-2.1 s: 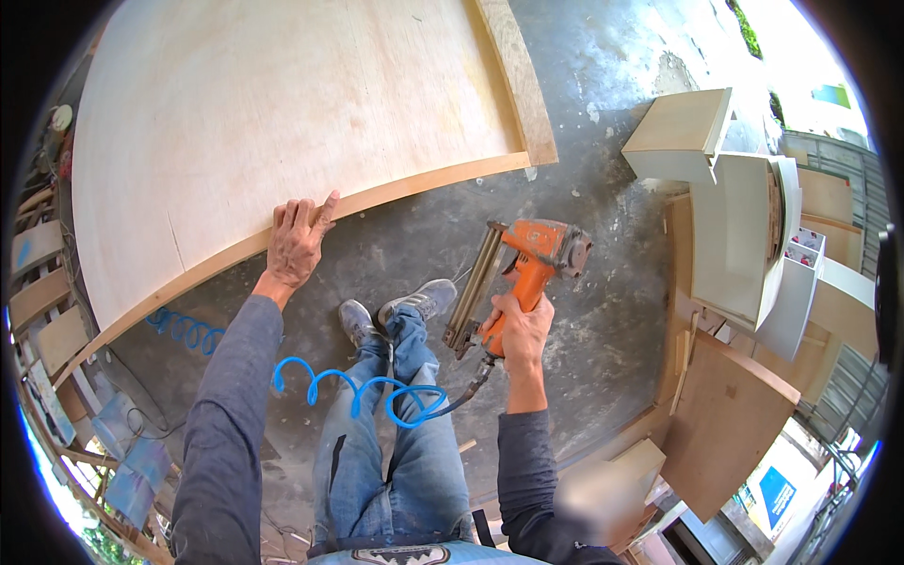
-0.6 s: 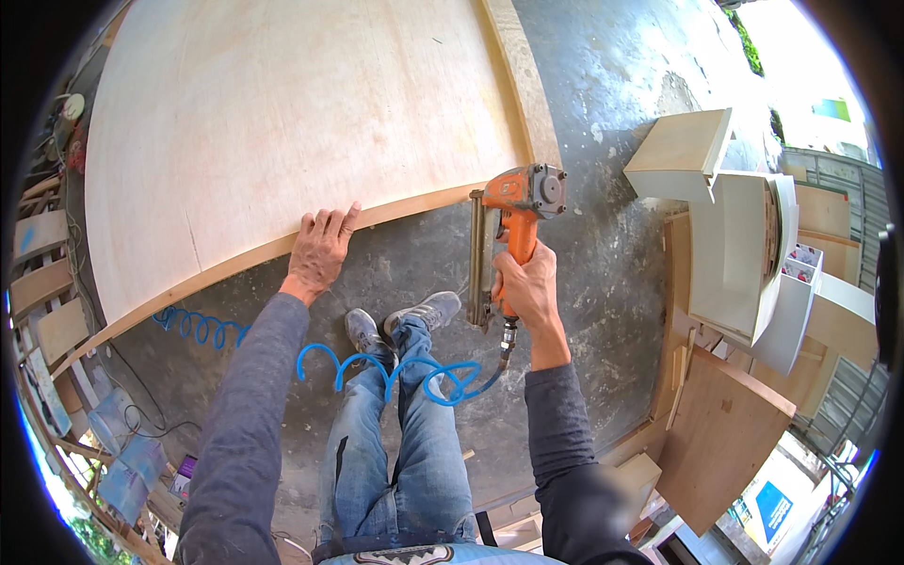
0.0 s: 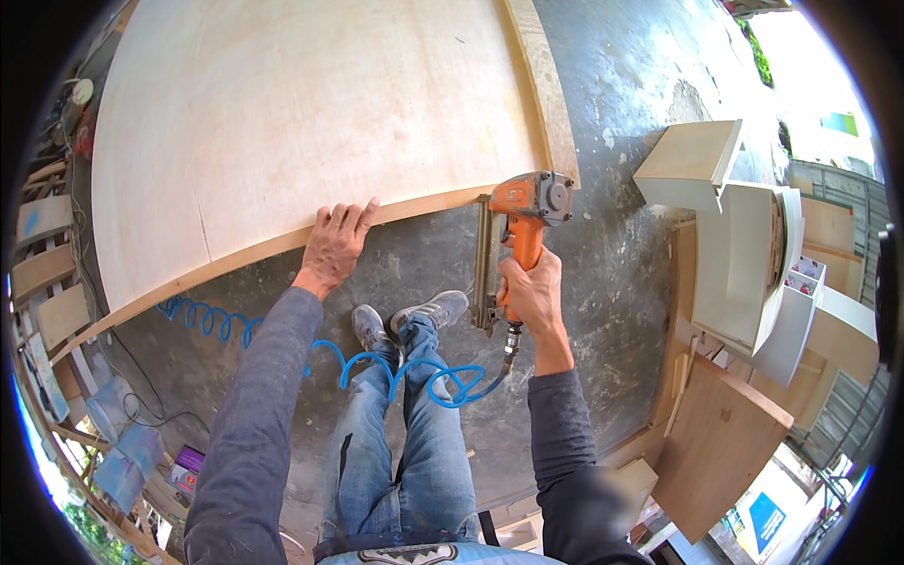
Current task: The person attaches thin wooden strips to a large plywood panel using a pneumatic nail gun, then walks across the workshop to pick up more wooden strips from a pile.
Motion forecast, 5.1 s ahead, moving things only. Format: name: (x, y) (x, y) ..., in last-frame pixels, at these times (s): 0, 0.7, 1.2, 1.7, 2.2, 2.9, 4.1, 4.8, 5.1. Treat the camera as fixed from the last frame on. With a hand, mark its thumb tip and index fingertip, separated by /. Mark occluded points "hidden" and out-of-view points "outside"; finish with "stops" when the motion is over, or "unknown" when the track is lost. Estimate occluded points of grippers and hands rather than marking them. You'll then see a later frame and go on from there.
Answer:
orange pneumatic nail gun: (521, 230) (449, 237) (446, 237) (441, 240) (451, 306) (413, 311) (361, 267) (355, 268) (333, 276)
blue coiled air hose: (360, 367) (339, 382) (336, 381) (336, 381) (330, 412) (259, 388) (237, 377) (234, 380) (230, 386)
left hand: (352, 232)/(374, 197) (359, 231)/(379, 198) (362, 228)/(380, 198) (365, 227)/(383, 198) (365, 233)/(380, 204) (250, 268)/(248, 239) stops
right hand: (507, 262)/(505, 246) (440, 279)/(439, 272) (435, 279)/(437, 274) (431, 280)/(433, 274) (435, 337)/(436, 316) (392, 339)/(398, 317) (344, 302)/(351, 281) (339, 305)/(344, 285) (320, 316)/(326, 296)

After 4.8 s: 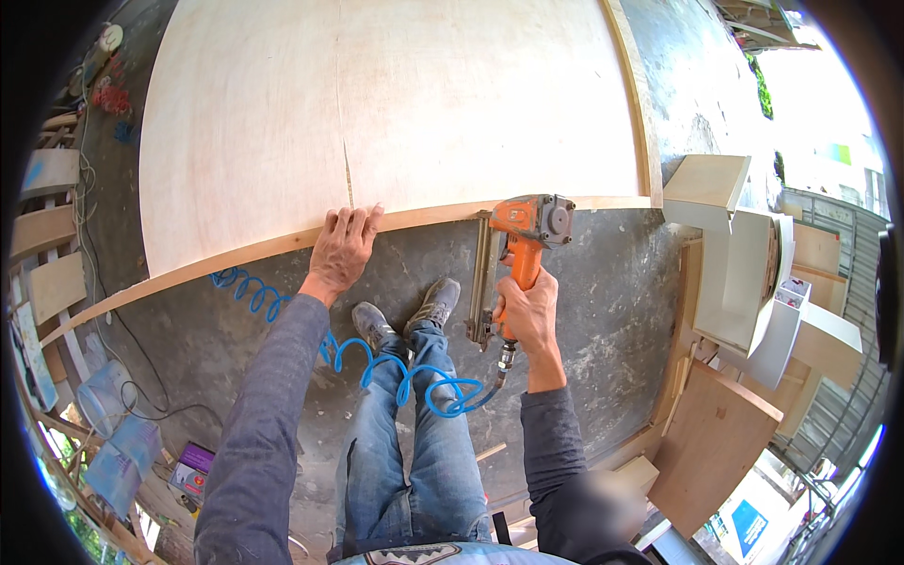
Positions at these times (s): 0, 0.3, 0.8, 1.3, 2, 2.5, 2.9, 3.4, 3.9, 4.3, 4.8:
orange pneumatic nail gun: (523, 247) (503, 252) (448, 251) (444, 252) (449, 311) (451, 332) (404, 337) (404, 322) (394, 270) (381, 262) (385, 263)
blue coiled air hose: (353, 360) (349, 368) (343, 378) (341, 378) (334, 402) (312, 389) (255, 364) (244, 366) (248, 359) stops
left hand: (361, 233)/(377, 203) (361, 235)/(380, 202) (362, 236)/(381, 203) (365, 235)/(382, 204) (366, 238)/(382, 207) (237, 275)/(238, 241) (223, 274)/(221, 246) (220, 270)/(218, 245) (217, 267)/(220, 241) stops
right hand: (505, 279)/(504, 262) (487, 288)/(486, 271) (436, 290)/(436, 280) (432, 290)/(432, 279) (432, 344)/(432, 325) (437, 358)/(439, 342) (383, 361)/(390, 345) (375, 348)/(387, 328) (371, 308)/(380, 291) (360, 306)/(369, 288) (367, 305)/(372, 289)

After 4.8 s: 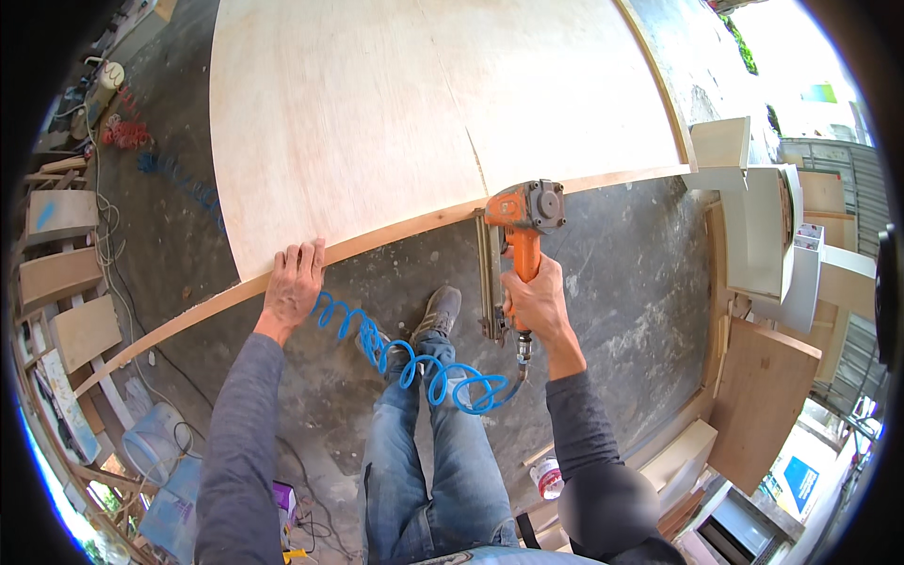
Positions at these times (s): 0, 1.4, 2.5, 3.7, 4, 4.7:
orange pneumatic nail gun: (520, 233) (528, 234) (528, 233) (511, 235) (500, 241) (495, 244)
blue coiled air hose: (384, 353) (402, 357) (389, 354) stops
left hand: (317, 268)/(319, 236) (400, 241)/(397, 216) (367, 250)/(354, 235) (367, 251)/(353, 235) (370, 251)/(356, 234) (375, 250)/(360, 234)
right hand: (509, 273)/(507, 260) (516, 274)/(513, 258) (517, 272)/(513, 255) (503, 276)/(500, 260) (494, 283)/(489, 266) (490, 283)/(488, 277)

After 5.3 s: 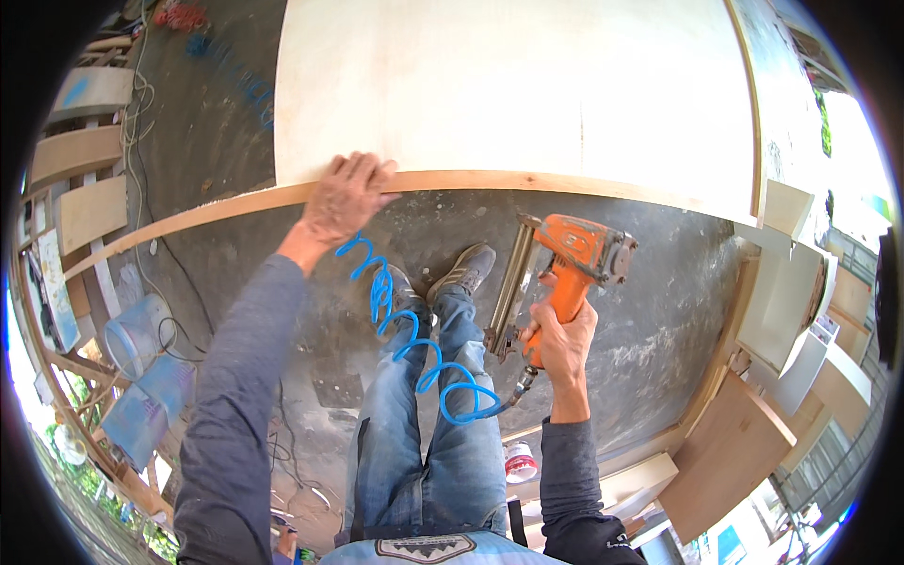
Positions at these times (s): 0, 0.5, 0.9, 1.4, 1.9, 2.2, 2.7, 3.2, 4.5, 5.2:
orange pneumatic nail gun: (568, 271) (475, 278) (381, 279) (289, 272) (246, 259) (234, 253) (233, 243) (236, 241) (369, 230) (392, 229)
blue coiled air hose: (388, 311) (377, 300) (369, 299) (353, 294) (346, 288) (342, 289) (338, 295) (344, 292) (358, 283) (359, 283)
left hand: (388, 196)/(390, 166) (297, 205)/(307, 165) (300, 206)/(303, 168) (309, 197)/(310, 160) (301, 196)/(315, 161) (311, 201)/(317, 161) (310, 201)/(318, 167) (310, 203)/(305, 149) (314, 209)/(318, 170) (312, 208)/(315, 171)
right hand: (539, 305)/(543, 280) (519, 307)/(523, 280) (492, 304)/(493, 271) (447, 286)/(448, 253) (416, 271)/(416, 239) (378, 269)/(378, 243) (348, 264)/(352, 246) (353, 262)/(357, 245) (456, 268)/(458, 250) (447, 272)/(448, 253)

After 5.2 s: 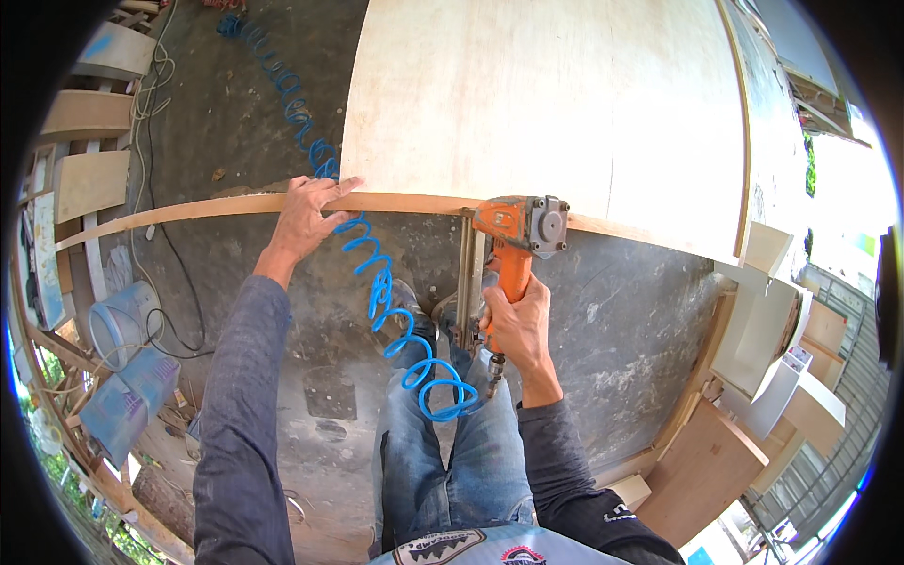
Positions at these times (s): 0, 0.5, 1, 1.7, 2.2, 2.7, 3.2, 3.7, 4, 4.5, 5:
orange pneumatic nail gun: (510, 250) (522, 254) (528, 252) (590, 174) (588, 126) stops
blue coiled air hose: (381, 294) (377, 297) (379, 297) (397, 274) (422, 245) (367, 206) stops
left hand: (352, 215)/(360, 179) (349, 216)/(358, 181) (345, 218)/(355, 182) (364, 222)/(374, 187) (362, 224)/(373, 190) (346, 210)/(355, 172) (288, 380)/(289, 378) (224, 280)/(229, 269) (275, 278)/(280, 264) (317, 319)/(316, 312) (412, 338)/(407, 327)
right hand: (490, 290)/(488, 273) (496, 291)/(494, 275) (501, 289)/(499, 272) (566, 208)/(555, 186) (587, 149)/(578, 147) (581, 253)/(594, 233) (479, 362)/(486, 362) (435, 345)/(439, 345) (442, 360)/(446, 358) (500, 402)/(497, 397) (589, 396)/(584, 390)

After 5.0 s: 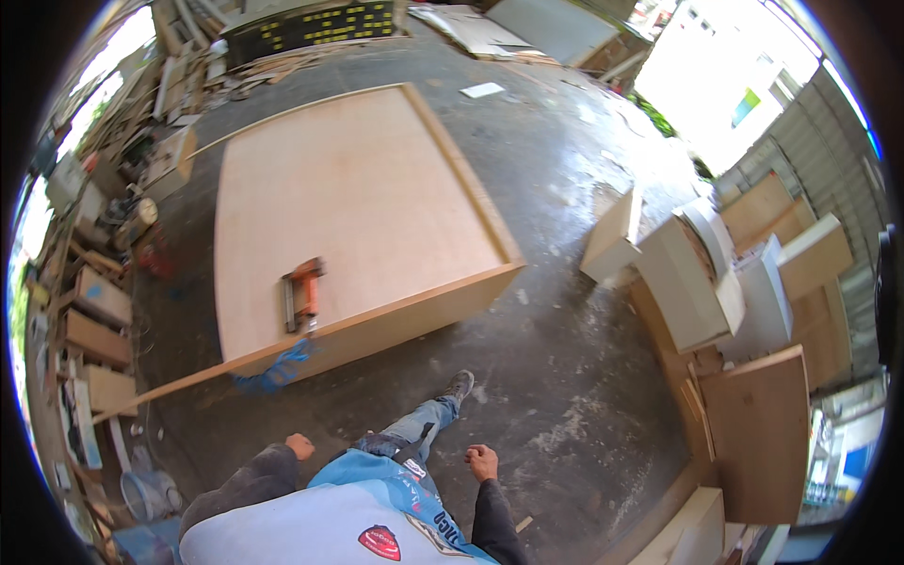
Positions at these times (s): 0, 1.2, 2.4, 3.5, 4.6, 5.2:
left hand: (314, 452)/(312, 448) (502, 286)/(497, 285) (499, 154)/(494, 157) (439, 64)/(438, 66) (388, 29)/(387, 32) (420, 38)/(421, 41)
right hand: (472, 449)/(468, 447) (634, 292)/(632, 295) (551, 123)/(550, 126) (489, 60)/(490, 62) (412, 1)/(414, 1) (405, 2)/(407, 3)

